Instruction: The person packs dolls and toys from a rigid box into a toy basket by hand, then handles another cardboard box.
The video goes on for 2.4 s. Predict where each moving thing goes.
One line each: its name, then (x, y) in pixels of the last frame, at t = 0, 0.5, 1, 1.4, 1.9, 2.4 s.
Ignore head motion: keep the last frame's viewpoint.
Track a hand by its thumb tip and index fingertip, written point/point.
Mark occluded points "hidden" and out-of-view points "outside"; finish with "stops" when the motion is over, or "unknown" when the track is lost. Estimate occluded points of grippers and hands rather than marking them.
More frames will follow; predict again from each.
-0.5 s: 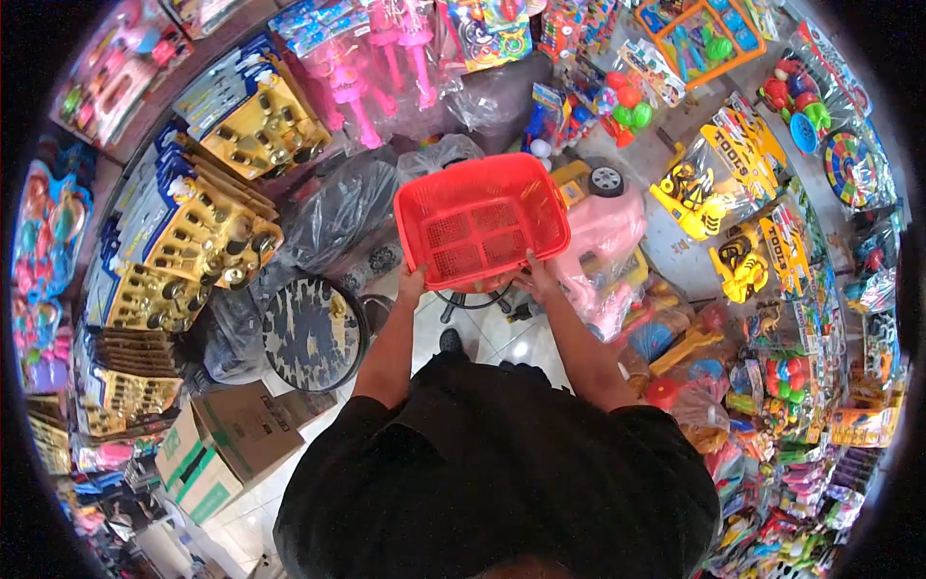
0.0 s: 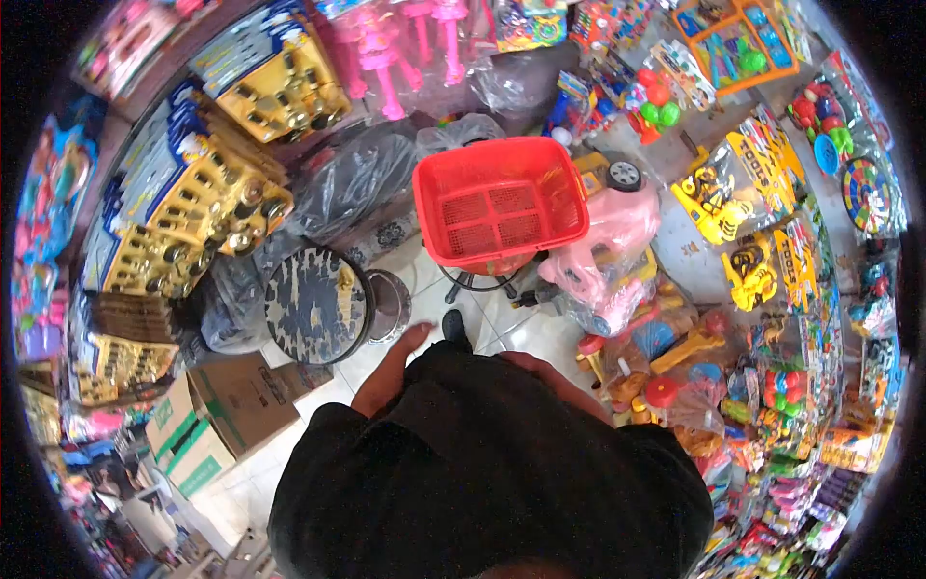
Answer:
left hand: (435, 327)/(435, 324) (433, 402)/(431, 398) (402, 458)/(401, 459) (359, 473)/(362, 473) (325, 490)/(333, 488) (235, 503)/(236, 497)
right hand: (498, 360)/(494, 355) (499, 393)/(500, 383) (470, 420)/(473, 407) (409, 440)/(418, 429) (303, 447)/(309, 435) (223, 391)/(234, 379)

